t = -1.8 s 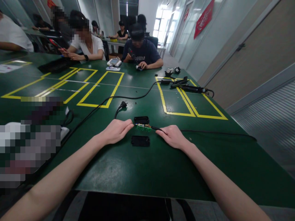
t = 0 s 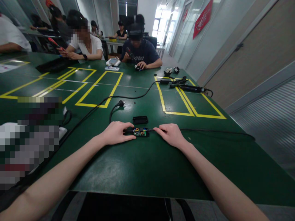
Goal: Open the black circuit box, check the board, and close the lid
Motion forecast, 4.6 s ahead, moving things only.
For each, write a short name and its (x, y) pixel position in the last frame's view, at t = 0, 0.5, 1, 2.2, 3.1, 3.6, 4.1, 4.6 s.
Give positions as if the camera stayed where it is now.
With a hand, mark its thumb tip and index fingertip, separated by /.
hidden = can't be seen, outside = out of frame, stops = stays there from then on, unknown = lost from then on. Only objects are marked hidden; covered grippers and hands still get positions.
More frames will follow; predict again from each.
left hand: (135, 137)/(133, 129) (134, 137)/(132, 130) (130, 131)/(130, 132) (134, 132)/(138, 127) (135, 134)/(140, 126) (136, 135)/(140, 126) (136, 136)/(141, 129) (136, 136)/(141, 129)
right hand: (153, 127)/(163, 136) (154, 128)/(153, 132) (151, 133)/(145, 132) (149, 136)/(141, 125) (149, 135)/(143, 125) (149, 135)/(144, 125) (149, 132)/(145, 126) (151, 132)/(145, 127)

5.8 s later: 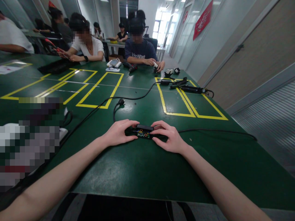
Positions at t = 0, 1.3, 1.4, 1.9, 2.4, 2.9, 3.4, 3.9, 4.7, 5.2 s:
black plastic box lid: (145, 128) (144, 135) (144, 137) (143, 138) (143, 139) (144, 137) (143, 136) (143, 135) (146, 132) (144, 134)
left hand: (136, 137)/(139, 125) (138, 140)/(142, 132) (138, 141)/(141, 134) (137, 141)/(142, 134) (142, 143)/(141, 137) (143, 142)/(142, 135) (141, 141)/(144, 133) (140, 140)/(143, 133) (140, 136)/(147, 129) (143, 140)/(143, 131)
right hand: (153, 138)/(150, 136) (150, 141)/(151, 136) (149, 143)/(147, 136) (149, 142)/(143, 134) (146, 144)/(143, 137) (146, 143)/(143, 136) (146, 141)/(141, 135) (146, 140)/(143, 134) (150, 134)/(148, 129) (148, 138)/(150, 136)

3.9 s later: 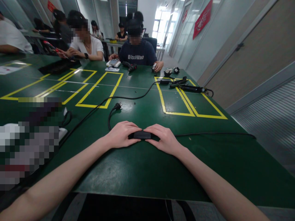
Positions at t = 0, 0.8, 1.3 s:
right hand: (145, 139)/(143, 133) (149, 134)/(147, 129) (147, 138)/(149, 135)

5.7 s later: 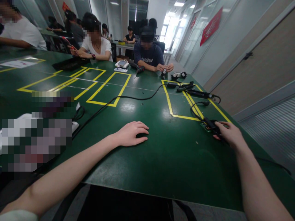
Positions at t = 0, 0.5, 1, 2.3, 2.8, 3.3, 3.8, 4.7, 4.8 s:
green circuit board on a black power cord: (206, 126) (208, 125) hidden (160, 140) (161, 134) (149, 136) stops
black plastic box lid: (210, 123) (212, 122) hidden (149, 127) (147, 125) (149, 121) stops
black plastic box base: (206, 129) (207, 128) hidden (149, 153) stops
left hand: (147, 139)/(149, 136) (147, 139)/(149, 136) (147, 139)/(149, 136) (149, 151)/(149, 128) (144, 138)/(142, 129) (146, 141)/(143, 130) (142, 130)/(139, 131) (140, 126)/(129, 132) (140, 127)/(129, 132)

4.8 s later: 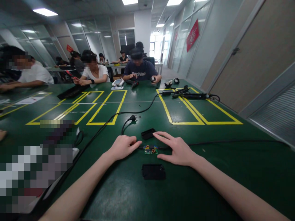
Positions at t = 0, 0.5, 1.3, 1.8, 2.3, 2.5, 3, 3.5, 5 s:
green circuit board on a black power cord: (151, 150) (150, 153) (150, 150) (151, 147) (151, 147) (150, 145) (150, 144) (150, 142) (153, 142)
black plastic box base: (153, 171) (153, 170) (152, 160) (153, 156) (154, 157) (154, 154) (153, 150) stops
left hand: (140, 142)/(131, 149) (140, 142)/(130, 150) (140, 141)/(131, 149) (143, 146)/(141, 142) (147, 153)/(145, 136) (147, 153)/(146, 137) (143, 146)/(145, 137) (142, 141)/(145, 135) (140, 135)/(128, 141)
right hand: (156, 156)/(150, 135) (153, 164)/(146, 140) (153, 155)/(150, 147) (153, 151)/(147, 142) (156, 149)/(152, 138) (156, 147)/(152, 138) (160, 143)/(155, 135) (162, 142)/(156, 134) (168, 134)/(177, 147)

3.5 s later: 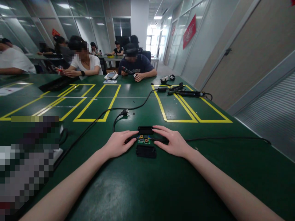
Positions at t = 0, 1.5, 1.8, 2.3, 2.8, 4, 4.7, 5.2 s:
green circuit board on a black power cord: (144, 140) (146, 141) (146, 147) (147, 152) (147, 150) (147, 147) stops
left hand: (136, 139)/(139, 133) (134, 133)/(120, 140) (133, 136)/(119, 141) (133, 140)/(119, 146) (132, 144)/(123, 151) (137, 141)/(139, 138) (142, 152)/(144, 140) (141, 150)/(144, 139)
right hand: (156, 141)/(151, 132) (162, 132)/(170, 145) (163, 136)/(171, 149) (161, 140)/(170, 150) (162, 143)/(170, 152) (157, 141)/(150, 134) (157, 143)/(149, 142) (157, 144)/(148, 141)

